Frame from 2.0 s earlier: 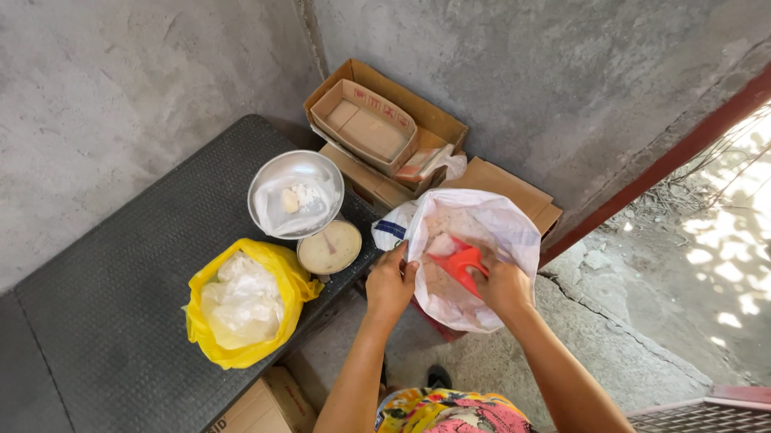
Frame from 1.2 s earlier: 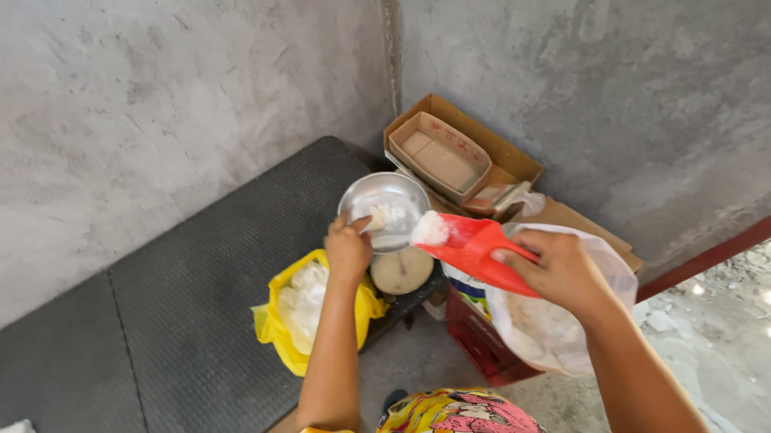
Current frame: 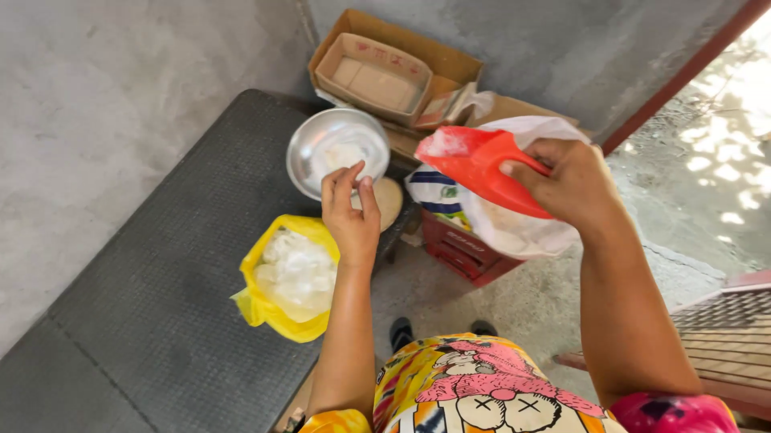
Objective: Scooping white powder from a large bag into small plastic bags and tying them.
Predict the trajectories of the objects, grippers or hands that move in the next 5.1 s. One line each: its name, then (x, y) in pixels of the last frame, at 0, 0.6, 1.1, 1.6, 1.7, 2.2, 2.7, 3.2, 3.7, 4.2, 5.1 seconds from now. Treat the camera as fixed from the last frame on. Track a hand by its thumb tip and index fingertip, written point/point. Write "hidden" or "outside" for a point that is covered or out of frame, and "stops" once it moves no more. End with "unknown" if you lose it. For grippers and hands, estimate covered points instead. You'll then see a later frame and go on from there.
red plastic scoop: (482, 166) (532, 221) (497, 217) (491, 184) (497, 206) (512, 213) (508, 198) (495, 193) (539, 194) (512, 179) (319, 137)
left hand: (366, 180)/(360, 164) (476, 225)/(463, 234) (480, 227)/(472, 237) (481, 224)/(474, 233) (481, 225)/(473, 234) (483, 224)/(474, 235) (480, 224)/(473, 235) (481, 224)/(474, 235) (489, 228)/(478, 239) (401, 208)/(395, 198) (308, 175)/(303, 145)
right hand: (507, 169)/(518, 164) (541, 225)/(551, 219) (504, 202)/(508, 209) (505, 193)/(511, 184) (513, 201)/(519, 192) (518, 211)/(532, 213) (518, 204)/(531, 203) (497, 195)/(509, 194) (560, 195)/(565, 197) (542, 176)/(545, 173) (324, 140)/(337, 136)

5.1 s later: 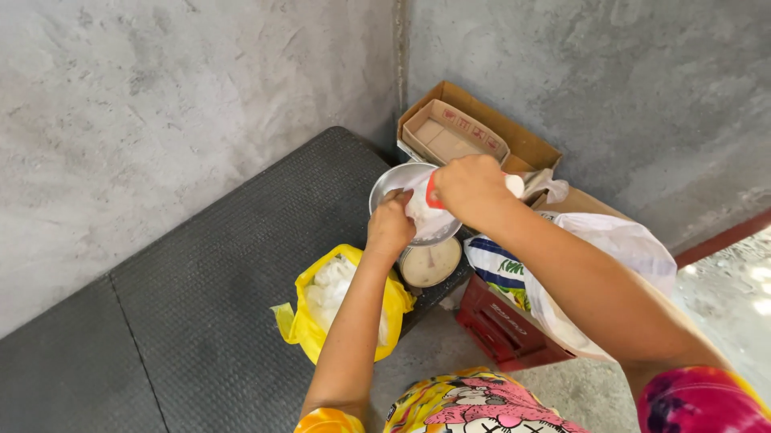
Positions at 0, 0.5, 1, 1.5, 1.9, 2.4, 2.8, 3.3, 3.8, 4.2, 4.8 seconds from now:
red plastic scoop: (436, 190) (537, 236) (660, 296) (578, 269) (578, 303) (540, 303) (593, 311) (561, 272) (606, 304) (584, 312) (620, 311)
left hand: (407, 219)/(411, 192) (435, 216)/(429, 203) (558, 290)/(533, 302) (558, 294)/(546, 302) (568, 299)/(555, 309) (568, 301)/(553, 310) (554, 301)/(541, 308) (552, 303)/(540, 316) (555, 302)/(544, 311) (560, 304)/(547, 316) (561, 306)/(549, 318)
right hand: (441, 194)/(452, 194) (569, 237)/(572, 236) (684, 305)/(696, 304) (590, 278)/(595, 277) (593, 309)/(600, 301) (534, 276)/(526, 278) (595, 298)/(594, 296) (570, 282)/(578, 282) (614, 310)/(629, 309) (589, 315)/(601, 313) (643, 321)/(646, 325)

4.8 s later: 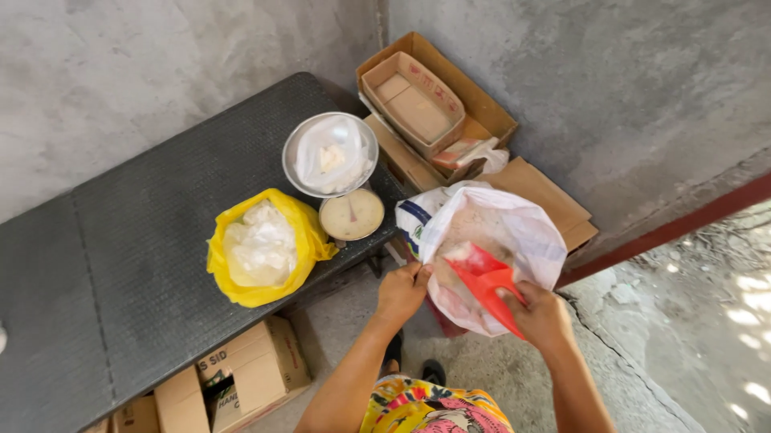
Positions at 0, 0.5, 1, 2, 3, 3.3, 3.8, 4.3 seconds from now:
red plastic scoop: (487, 280) (461, 248) (360, 187) (318, 148) (513, 294) (494, 279) (478, 252) (471, 246)
small clear plastic bag of powder: (331, 155) (331, 155) (303, 151) (322, 164) (335, 152) stops
left hand: (429, 266)/(422, 277) (397, 232)/(390, 251) (287, 166)/(285, 152) (293, 176)/(290, 151) (425, 294)/(421, 278) (431, 284)/(422, 254) (429, 275)/(425, 241) (426, 275)/(427, 242)
right hand: (500, 292)/(509, 298) (481, 275)/(491, 270) (373, 199)/(392, 196) (322, 161)/(346, 162) (526, 302)/(539, 305) (502, 291)/(515, 295) (483, 265)/(499, 263) (476, 256)/(487, 258)

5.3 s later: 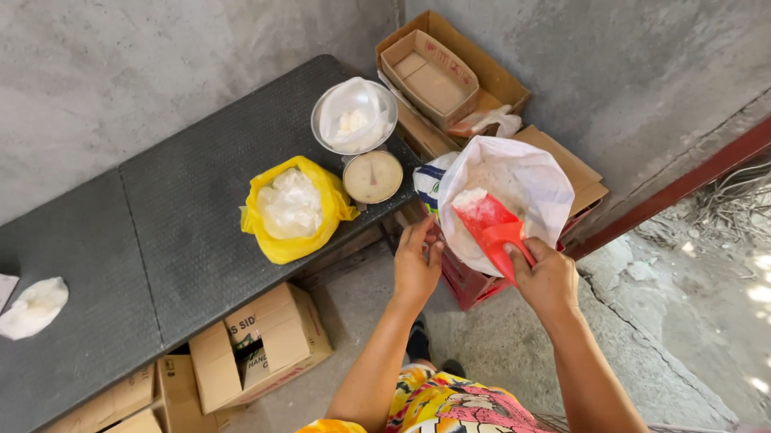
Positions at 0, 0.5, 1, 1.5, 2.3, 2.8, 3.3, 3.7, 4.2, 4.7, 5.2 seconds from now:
red plastic scoop: (490, 229) (436, 200) (354, 122) (329, 113) (458, 164) (490, 223) (464, 220) (471, 210) (476, 195) (477, 196) (474, 214)
small clear plastic bag of powder: (354, 118) (354, 118) (336, 114) (339, 119) stops
left hand: (438, 244)/(433, 215) (384, 210)/(375, 183) (318, 140)/(311, 116) (320, 137)/(315, 116) (399, 172)/(397, 153) (436, 213)/(427, 189) stops
right hand: (511, 248)/(520, 250) (455, 214)/(467, 207) (362, 127)/(380, 124) (339, 113)/(344, 114) (474, 170)/(489, 170) (504, 228)/(515, 233) (474, 225)/(483, 228) (480, 213)/(492, 218) (485, 201)/(496, 205) (486, 201)/(496, 206) (478, 218)/(490, 223)

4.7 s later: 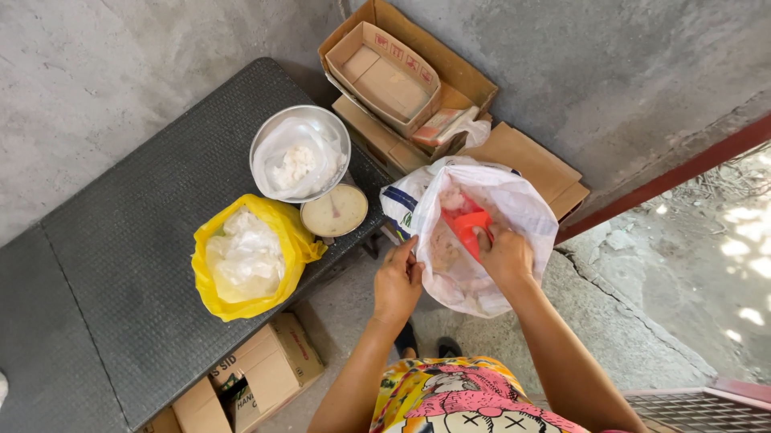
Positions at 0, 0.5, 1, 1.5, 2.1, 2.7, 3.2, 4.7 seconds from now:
red plastic scoop: (466, 224) (465, 240) (488, 265) (391, 241) (277, 166) (261, 158) (294, 165) (476, 262)
small clear plastic bag of powder: (298, 159) (298, 159) (298, 159) (298, 159) (279, 159) (295, 167) (279, 163) (297, 158)
left hand: (419, 265)/(415, 240) (422, 264)/(416, 239) (425, 264)/(420, 248) (335, 245)/(327, 226) (268, 185)/(256, 164) (260, 180)/(260, 158) (255, 191)/(236, 166) (414, 273)/(406, 281)
right hand: (477, 231)/(489, 233) (470, 245)/(483, 247) (510, 275)/(520, 272) (413, 246)/(424, 237) (277, 167)/(297, 159) (263, 162)/(275, 150) (298, 167)/(319, 157) (477, 245)/(489, 245)

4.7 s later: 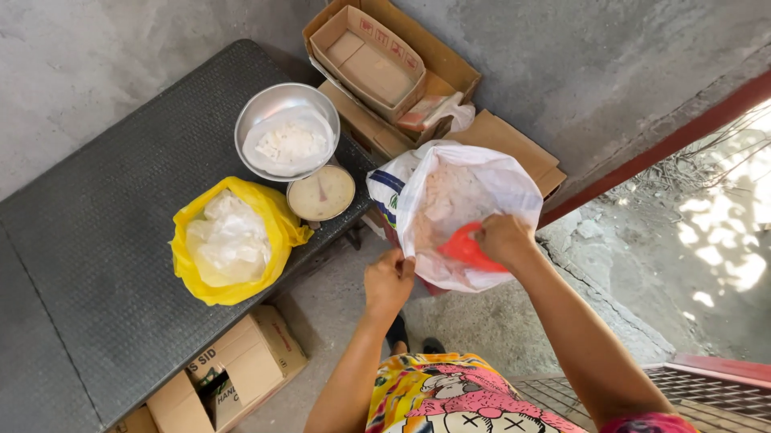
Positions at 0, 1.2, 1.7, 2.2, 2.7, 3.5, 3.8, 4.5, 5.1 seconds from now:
red plastic scoop: (470, 247) (467, 224) (448, 216) (463, 230) (474, 249) (289, 155) (279, 158) (401, 194) (484, 247)
small clear plastic bag of powder: (288, 142) (288, 142) (288, 142) (288, 142) (288, 142) (263, 153) (269, 151) (293, 153) (293, 153)
left hand: (411, 257)/(403, 266) (417, 260)/(407, 269) (416, 260)/(406, 269) (421, 259)/(409, 267) (415, 271)/(408, 264) (259, 188)/(234, 160) (260, 182)/(244, 157) (325, 209)/(315, 183) (426, 253)/(411, 220)
right hand: (471, 230)/(481, 230) (472, 233)/(486, 233) (455, 221)/(467, 224) (476, 236)/(486, 231) (498, 260)/(509, 255) (298, 156)/(320, 150) (278, 157)/(298, 148) (417, 196)/(435, 190) (493, 254)/(507, 253)

